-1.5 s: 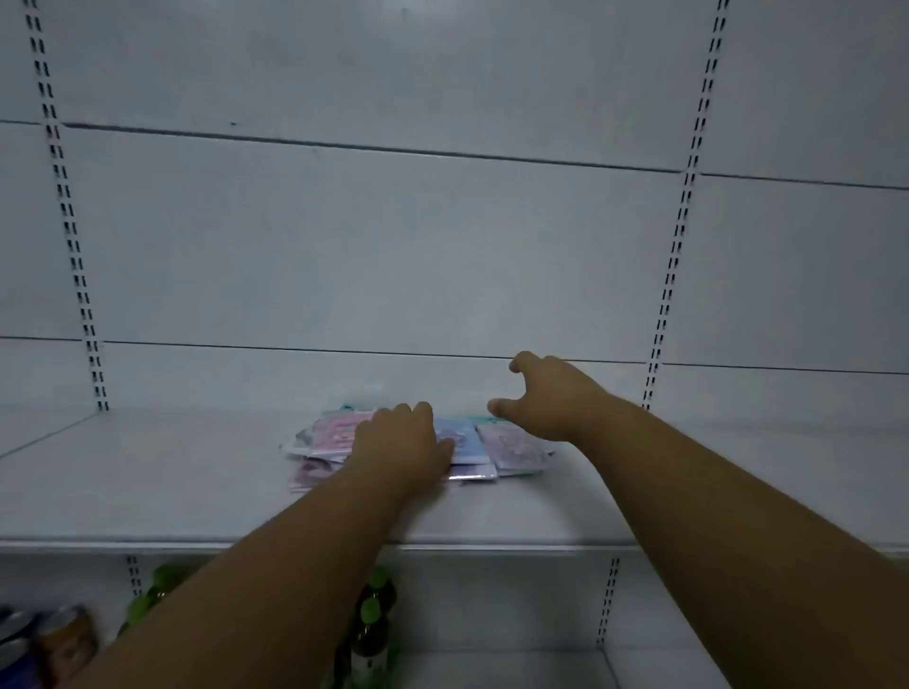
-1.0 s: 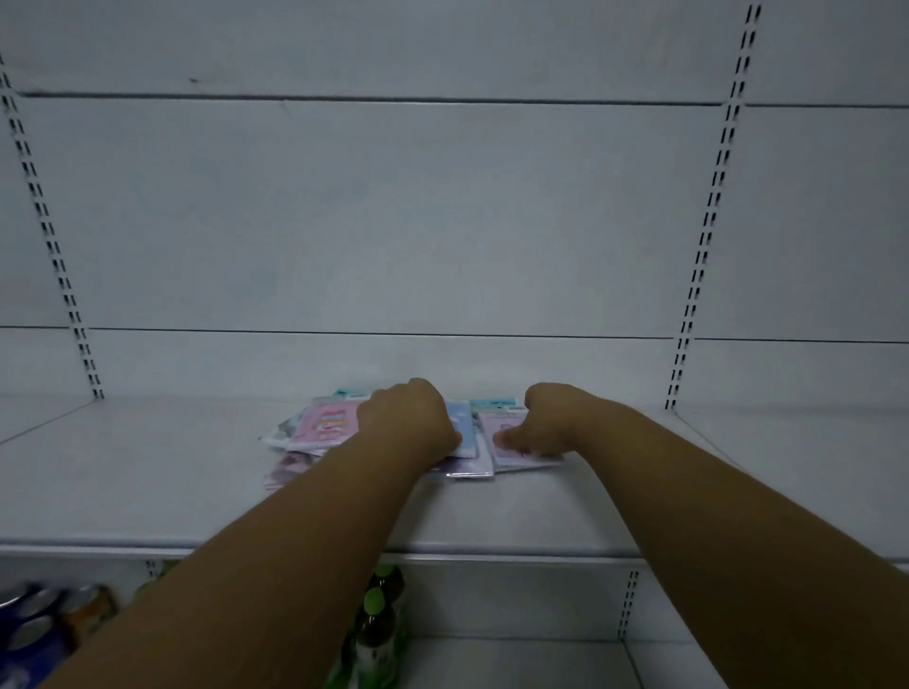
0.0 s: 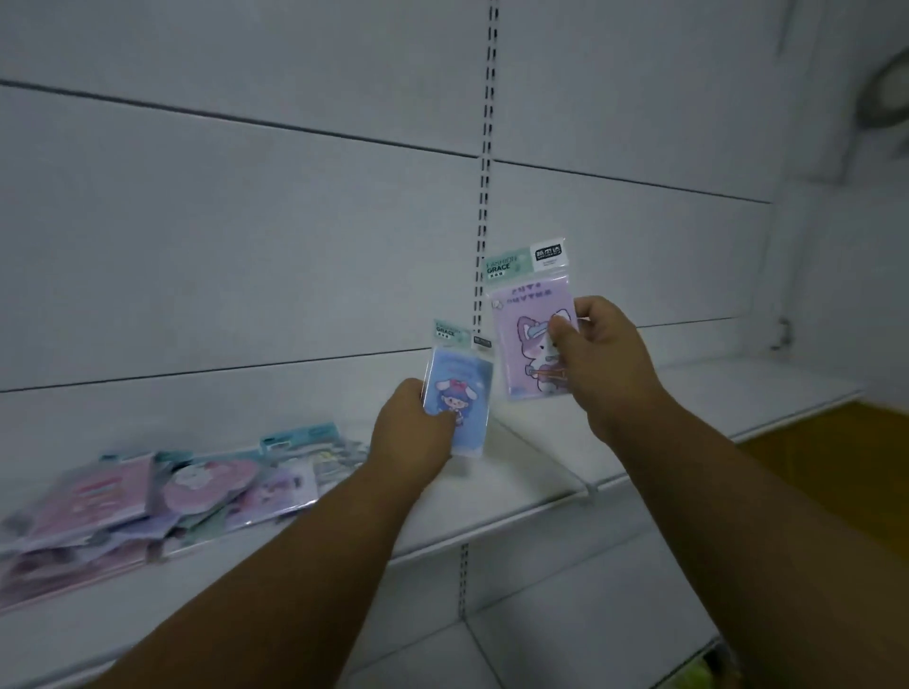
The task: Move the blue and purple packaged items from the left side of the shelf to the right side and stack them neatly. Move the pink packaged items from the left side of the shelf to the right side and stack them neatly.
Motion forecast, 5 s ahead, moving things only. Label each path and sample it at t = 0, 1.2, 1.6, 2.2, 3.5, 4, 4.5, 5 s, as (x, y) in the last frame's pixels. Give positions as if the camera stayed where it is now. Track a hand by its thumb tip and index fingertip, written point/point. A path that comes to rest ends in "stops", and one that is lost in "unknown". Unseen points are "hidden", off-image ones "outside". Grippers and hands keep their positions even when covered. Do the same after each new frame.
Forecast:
small blue cartoon packet: (459, 393) (596, 408) (596, 422) hidden hidden hidden hidden hidden
purple cat packet: (533, 324) (628, 354) (600, 390) (600, 410) hidden hidden (590, 411) (590, 411)
small pink cartoon packet: (97, 497) (97, 497) (97, 497) (97, 497) (112, 489) (122, 475) (173, 415) (517, 380)
pink heart-shaped packet: (207, 483) (207, 483) (207, 483) (207, 483) (183, 490) (196, 487) (261, 381) (589, 342)
left hand: (448, 413)/(444, 405) (590, 407)/(589, 411) (570, 415)/(564, 418) (566, 392)/(552, 388) (125, 494)/(54, 489) (101, 492)/(52, 454) (155, 430)/(145, 429) (513, 394)/(502, 381)
right hand: (557, 318)/(552, 326) (627, 352)/(644, 354) (603, 380)/(605, 379) (600, 388)/(614, 386) (161, 496)/(178, 452) (174, 501)/(217, 448) (262, 343)/(276, 338) (605, 309)/(608, 293)

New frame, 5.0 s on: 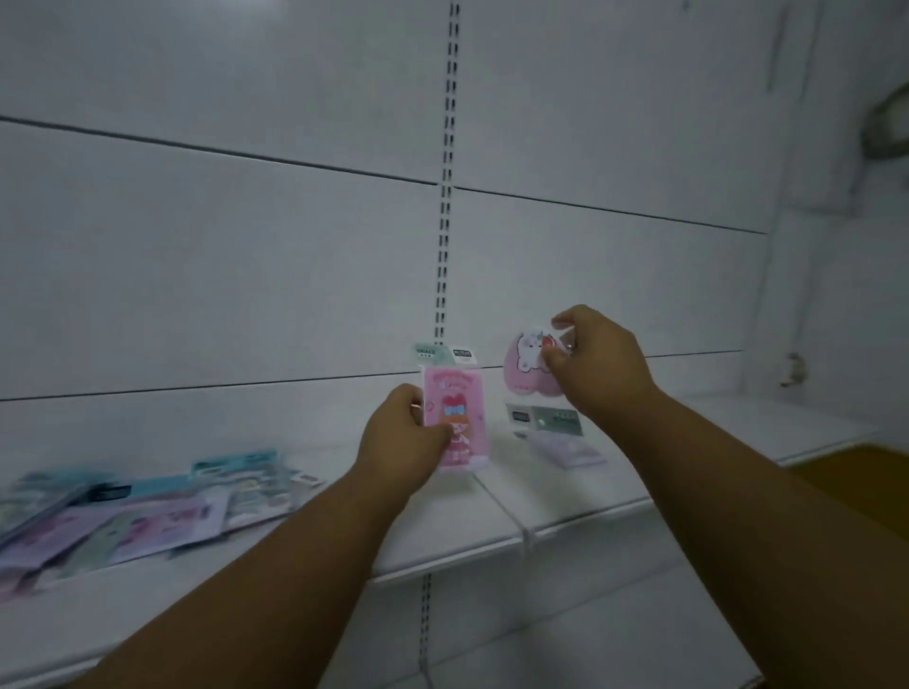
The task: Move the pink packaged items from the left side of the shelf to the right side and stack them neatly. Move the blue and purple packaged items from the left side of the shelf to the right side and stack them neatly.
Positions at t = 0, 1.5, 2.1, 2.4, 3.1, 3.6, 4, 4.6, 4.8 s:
small pink cartoon packet: (454, 411) (578, 442) (564, 443) stops
pink heart-shaped packet: (535, 372) (616, 385) (639, 424) (647, 436) hidden hidden hidden hidden hidden
blue unicorn packet with teal header: (36, 504) (36, 504) (36, 504) (36, 504) (36, 504) (36, 504) (38, 498) outside (72, 412)
purple cartoon girl packet: (54, 537) (54, 537) (54, 537) (54, 537) (54, 537) (54, 537) (53, 535) (79, 432) (152, 350)
left hand: (449, 425)/(437, 411) (546, 436)/(539, 434) (608, 413)/(596, 411) (620, 415)/(606, 411) (309, 501)/(286, 491) (4, 540)/outside (35, 523)/outside outside outside
right hand: (548, 337)/(553, 321) (629, 376)/(637, 370) (656, 426)/(669, 429) (670, 423)/(674, 416) (328, 395)/(335, 356) (71, 444)/(100, 408) (41, 506)/(71, 469) (114, 417)/(115, 420) (180, 357)/(185, 360)

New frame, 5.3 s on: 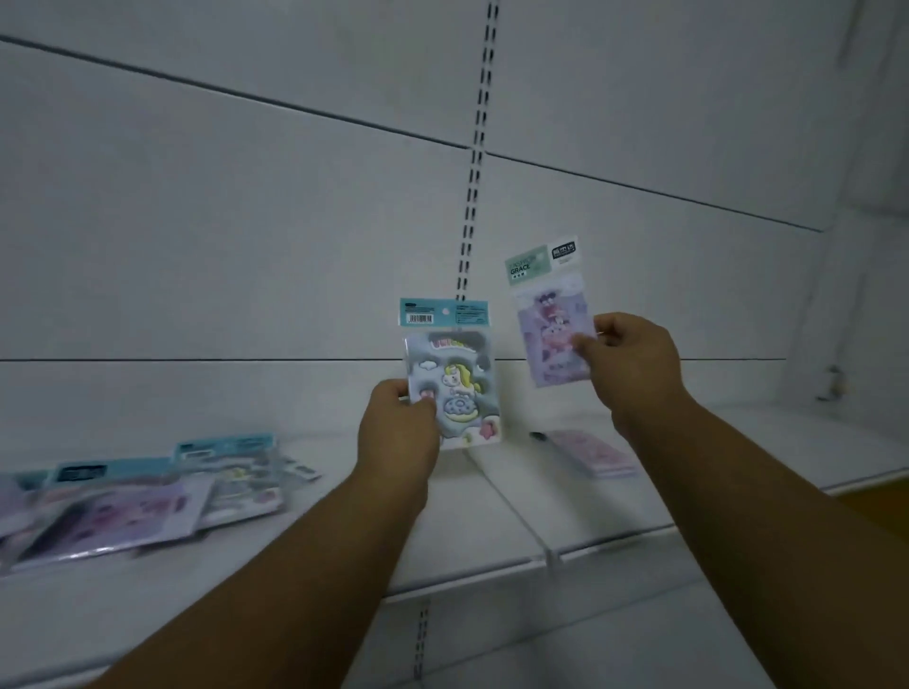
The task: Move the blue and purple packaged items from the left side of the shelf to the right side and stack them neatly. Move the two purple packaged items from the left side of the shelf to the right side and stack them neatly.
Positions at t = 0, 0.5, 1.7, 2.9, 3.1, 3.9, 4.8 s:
blue unicorn packet with teal header: (452, 375) (553, 376) (748, 392) (756, 438) (755, 437) hidden hidden
purple cartoon girl packet: (552, 321) (600, 431) (587, 446) stops
left hand: (425, 390)/(427, 388) (539, 394)/(540, 391) (739, 397)/(740, 397) (766, 436)/(755, 436) (756, 433)/(738, 421) (531, 561)/(493, 537) outside
right hand: (573, 337)/(573, 341) (606, 426)/(621, 425) (785, 352)/(783, 365) (748, 422)/(755, 414) (744, 412)/(745, 402) (542, 417)/(516, 367) (97, 552)/(137, 495)

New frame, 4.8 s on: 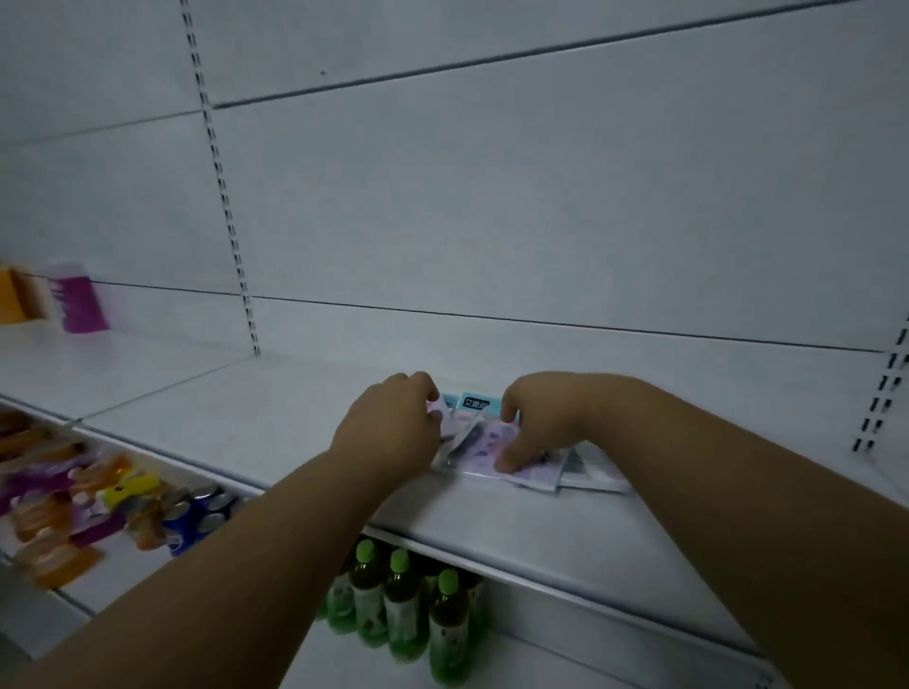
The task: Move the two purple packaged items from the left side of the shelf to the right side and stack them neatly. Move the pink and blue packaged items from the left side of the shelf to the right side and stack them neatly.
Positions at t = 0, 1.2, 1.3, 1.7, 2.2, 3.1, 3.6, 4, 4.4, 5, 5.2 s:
purple cartoon girl packet: (443, 419) (499, 376) (560, 388) outside outside outside hidden hidden hidden hidden hidden
purple cartoon girl packet: (508, 455) (608, 360) (683, 373) outside outside outside outside outside stops
blue unicorn packet with teal header: (594, 470) (594, 470) (594, 470) (594, 470) (594, 470) (594, 470) (594, 470) (594, 470) (594, 470) (594, 470) (565, 442)
left hand: (436, 403)/(431, 392) (503, 385)/(496, 350) (558, 399)/(540, 346) outside outside outside outside outside (902, 466)/(859, 457) (508, 452)/(496, 445) (496, 447)/(485, 439)
right hand: (494, 473)/(514, 435) (642, 307)/(645, 328) (714, 307)/(718, 338) outside outside outside outside outside outside (552, 415)/(580, 391) (537, 444)/(585, 428)

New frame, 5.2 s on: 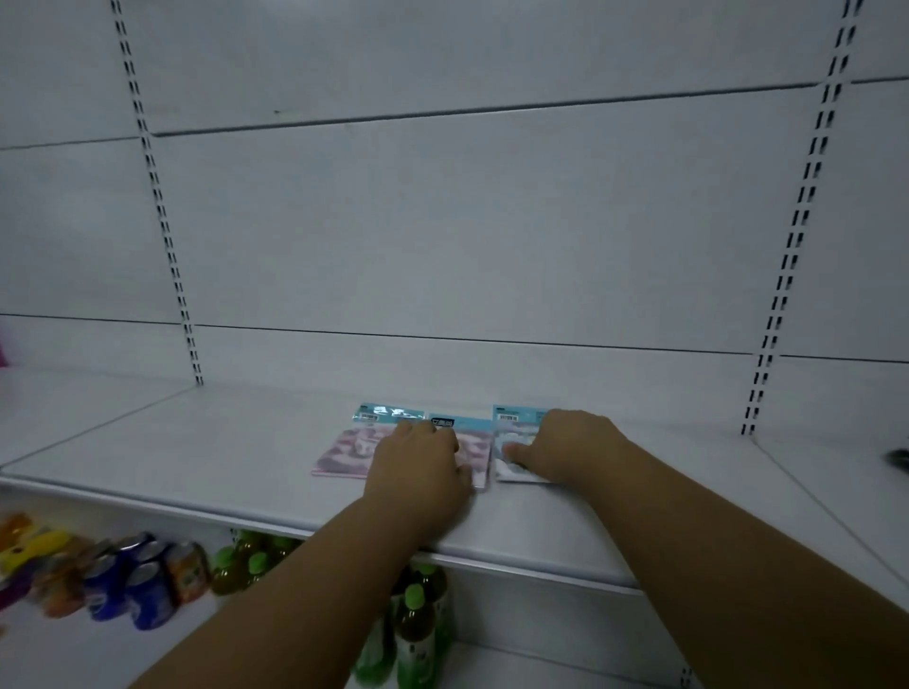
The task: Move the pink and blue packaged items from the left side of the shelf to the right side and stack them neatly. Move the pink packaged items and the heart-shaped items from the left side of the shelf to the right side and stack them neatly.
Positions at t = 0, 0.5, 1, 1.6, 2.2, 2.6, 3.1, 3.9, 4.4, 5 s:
blue unicorn packet with teal header: (520, 446) (525, 409) (557, 368) outside outside outside outside hidden hidden hidden
pink cartoon packet with teal header: (470, 449) (473, 458) (447, 402) outside outside outside outside outside hidden hidden
left hand: (462, 454)/(450, 448) (492, 484)/(465, 459) (431, 413)/(408, 368) outside outside outside outside outside outside (685, 662)/(637, 607)
right hand: (498, 449)/(536, 432) (544, 398)/(552, 403) (578, 356)/(574, 364) outside outside outside outside outside outside (722, 456)/(691, 388)

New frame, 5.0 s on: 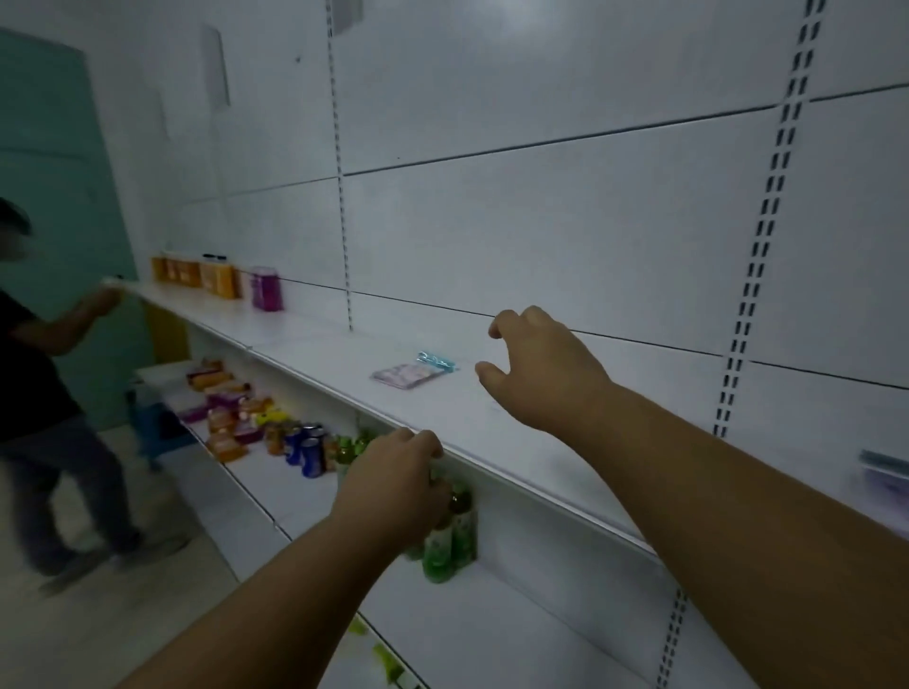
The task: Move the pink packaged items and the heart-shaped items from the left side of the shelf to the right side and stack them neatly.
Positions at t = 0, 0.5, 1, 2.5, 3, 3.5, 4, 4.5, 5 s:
pink star-pattern packet with teal header: (412, 371) (412, 371) (440, 371) (469, 351) (598, 373) outside outside outside outside
pink heart-shaped packet: (510, 401) (510, 401) (510, 401) (491, 363) (675, 386) outside outside outside hidden
left hand: (451, 473)/(446, 446) (395, 369)/(391, 362) (422, 380)/(415, 346) (440, 343)/(442, 341) (561, 368)/(571, 367) outside outside outside outside
right hand: (476, 359)/(493, 328) (422, 329)/(435, 319) (463, 336)/(483, 326) (496, 372)/(512, 328) (689, 395)/(692, 378) outside outside outside unknown

